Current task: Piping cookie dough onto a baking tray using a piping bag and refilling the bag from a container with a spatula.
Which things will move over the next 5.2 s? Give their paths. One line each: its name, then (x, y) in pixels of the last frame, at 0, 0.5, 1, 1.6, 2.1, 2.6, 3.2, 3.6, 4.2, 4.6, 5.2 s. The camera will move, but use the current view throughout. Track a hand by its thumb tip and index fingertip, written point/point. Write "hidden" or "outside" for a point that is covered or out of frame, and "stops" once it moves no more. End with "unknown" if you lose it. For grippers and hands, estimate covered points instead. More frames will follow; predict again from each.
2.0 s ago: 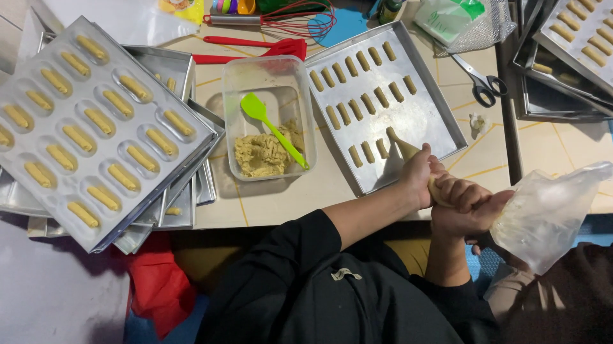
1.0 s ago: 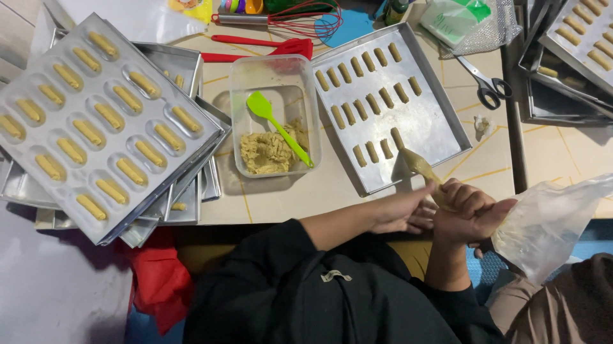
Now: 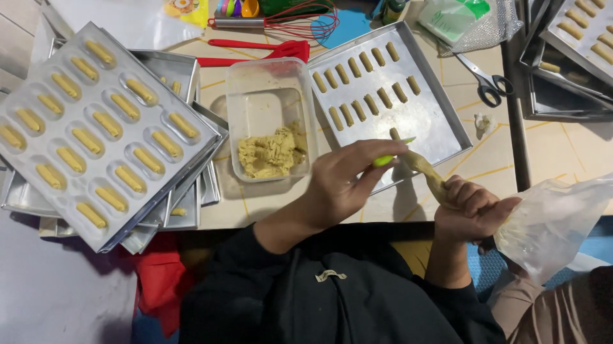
clear plastic piping bag with dough: (511, 220) (523, 230) (539, 238) (544, 215) (521, 207) (514, 215) (485, 222) (518, 220) (522, 181) (522, 173) (522, 171)
lime green spatula: (391, 153) (412, 130) (393, 143) (279, 126) stops
left hand: (392, 163)/(402, 151) (418, 136)/(425, 124) (388, 151)/(406, 140) (352, 200)/(362, 197) (483, 176)/(485, 162) (477, 165)/(471, 182) (459, 146)/(446, 172) (466, 138)/(453, 150) (457, 129)/(439, 149) (446, 124)/(438, 139) (442, 125)/(440, 139)
right hand: (516, 204)/(469, 219) (535, 215)/(480, 223) (562, 231)/(504, 230) (568, 206)/(506, 208) (535, 194)/(474, 165) (531, 205)/(479, 204) (499, 215)/(455, 220) (547, 216)/(491, 211) (525, 164)/(478, 187) (528, 157)/(482, 178) (528, 156)/(483, 178)

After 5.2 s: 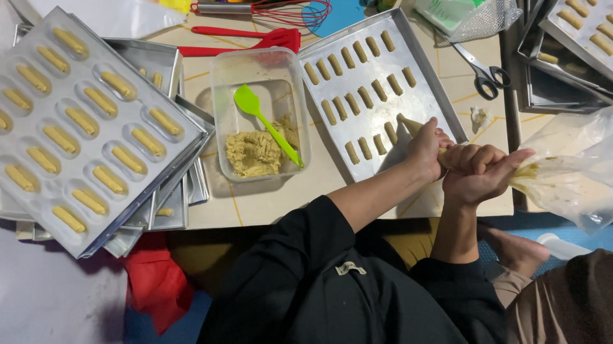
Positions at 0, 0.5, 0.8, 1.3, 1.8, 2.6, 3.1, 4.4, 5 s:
clear plastic piping bag with dough: (519, 170) (527, 179) (531, 187) (529, 189) (523, 188) (524, 188) (525, 191) (551, 205) (540, 201)
lime green spatula: (267, 124) (267, 124) (267, 124) (267, 124) (264, 125) (281, 104) (427, 107) (284, 134) (277, 139)
left hand: (438, 120)/(435, 135) (440, 126)/(440, 142) (442, 130)/(443, 146) (446, 135)/(444, 148) (297, 140)/(302, 137) (276, 117)/(301, 113) (441, 116)/(447, 101) (290, 152)/(312, 141) (481, 167)/(491, 174)
right hand: (527, 157)/(480, 177) (535, 166)/(485, 185) (540, 172)/(489, 192) (539, 175)/(487, 194) (533, 175)/(481, 191) (535, 174)/(481, 190) (534, 176)/(479, 193) (573, 196)/(510, 198) (558, 188)/(502, 197)

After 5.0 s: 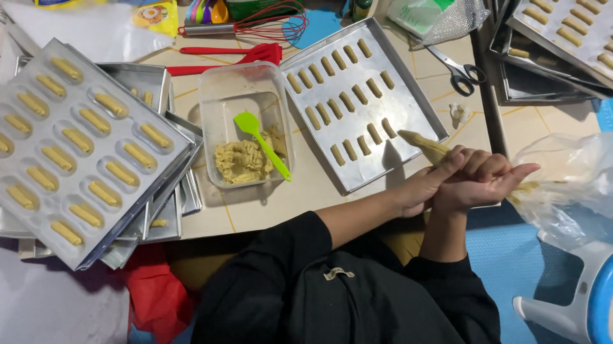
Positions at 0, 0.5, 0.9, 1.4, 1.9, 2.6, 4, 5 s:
clear plastic piping bag with dough: (519, 187) (514, 179) (514, 173) (509, 165) (514, 170) (525, 176) (518, 168) (514, 165)
lime green spatula: (262, 143) (262, 143) (262, 143) (262, 143) (262, 143) (262, 143) (261, 147) (246, 138)
left hand: (460, 158)/(474, 166) (452, 126)/(463, 141) (443, 115)/(441, 136) (433, 115)/(432, 134) (433, 120)/(435, 136) (444, 131)/(441, 143) (280, 184)/(290, 168) (251, 167)/(266, 167)
right hand: (532, 172)/(483, 186) (524, 161)/(477, 182) (521, 156)/(476, 179) (516, 150)/(473, 177) (521, 153)/(476, 179) (532, 159)/(486, 185) (530, 153)/(482, 175) (524, 151)/(478, 172)

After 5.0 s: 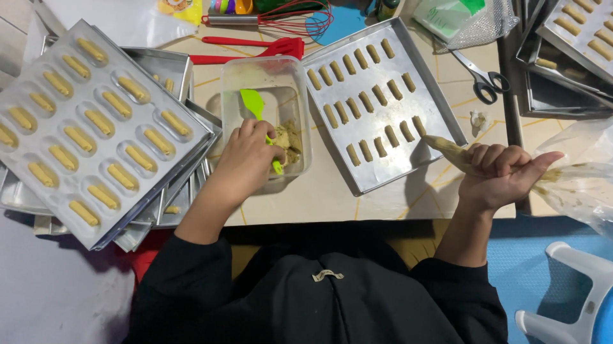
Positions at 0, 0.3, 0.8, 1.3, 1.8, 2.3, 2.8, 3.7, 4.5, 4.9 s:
clear plastic piping bag with dough: (542, 177) (544, 178) (549, 182) (566, 206) (570, 208) (564, 203) (547, 189) (553, 179) (552, 172) (560, 179)
lime green spatula: (263, 130) (284, 107) (441, 115) (446, 119) (284, 128) stops
left hand: (268, 160)/(282, 161) (282, 144)/(301, 127) (456, 120)/(463, 107) (458, 124)/(466, 111) (283, 154)/(308, 140) (473, 188)/(467, 176) (484, 139)/(493, 149) (484, 121)/(472, 138) (475, 125)/(469, 133) (479, 132)/(473, 138)
right hand: (555, 162)/(502, 181) (558, 164)/(502, 183) (561, 167)/(503, 185) (590, 190)/(528, 199) (596, 196)/(533, 200) (581, 191)/(522, 197) (561, 171)/(510, 189) (568, 162)/(515, 182) (567, 157)/(514, 177) (575, 164)/(520, 182)

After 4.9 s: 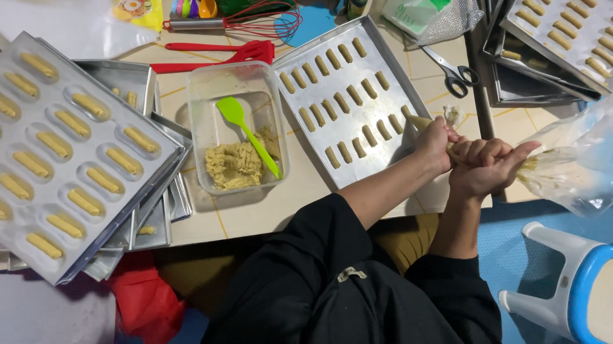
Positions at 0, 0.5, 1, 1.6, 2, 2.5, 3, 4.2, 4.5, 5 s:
clear plastic piping bag with dough: (524, 165) (530, 172) (529, 170) (523, 170) (516, 166) (517, 168) (518, 171) (540, 154) (472, 66) (261, 37)
lime green spatula: (249, 135) (249, 135) (249, 135) (249, 135) (242, 129) (259, 118) (426, 100) (224, 144) (222, 151) (211, 149)
left hand: (448, 124)/(443, 130) (445, 119)/(449, 134) (447, 122)/(446, 136) (402, 201)/(397, 219) (247, 152)/(272, 151) (272, 146)/(266, 129) (438, 107)/(444, 90) (230, 157)/(229, 143) (231, 167)/(235, 157) (218, 172)/(224, 157)
right hand: (536, 151)/(487, 172) (540, 157)/(492, 177) (538, 156)/(490, 176) (534, 156)/(489, 174) (525, 150)/(478, 170) (528, 151)/(480, 170) (527, 154)/(478, 173) (550, 133)/(504, 155) (474, 15)/(444, 60) (266, 18)/(266, 19)

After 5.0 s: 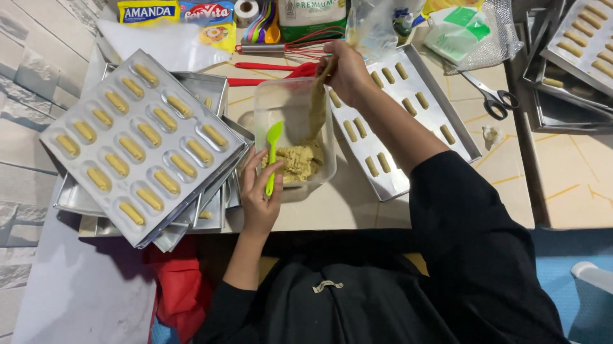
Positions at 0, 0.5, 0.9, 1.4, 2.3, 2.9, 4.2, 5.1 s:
lime green spatula: (273, 157) (274, 160) (276, 157) (274, 156) (337, 191) (421, 162) (436, 150) (475, 147)
flat rectangular metal baking tray: (396, 120) (396, 120) (400, 126) (395, 157) stops
left hand: (278, 176)/(283, 164) (280, 180)/(272, 159) (294, 183)/(268, 158) (289, 187)/(251, 164) (340, 254)/(343, 252) (280, 203)/(282, 195) stops
right hand: (328, 49)/(328, 50) (401, 55)/(404, 80) (470, 136)/(469, 130) (463, 187)/(462, 180) (333, 211)/(328, 189) (420, 165)/(412, 161) (440, 154)/(434, 151) (480, 147)/(475, 147)

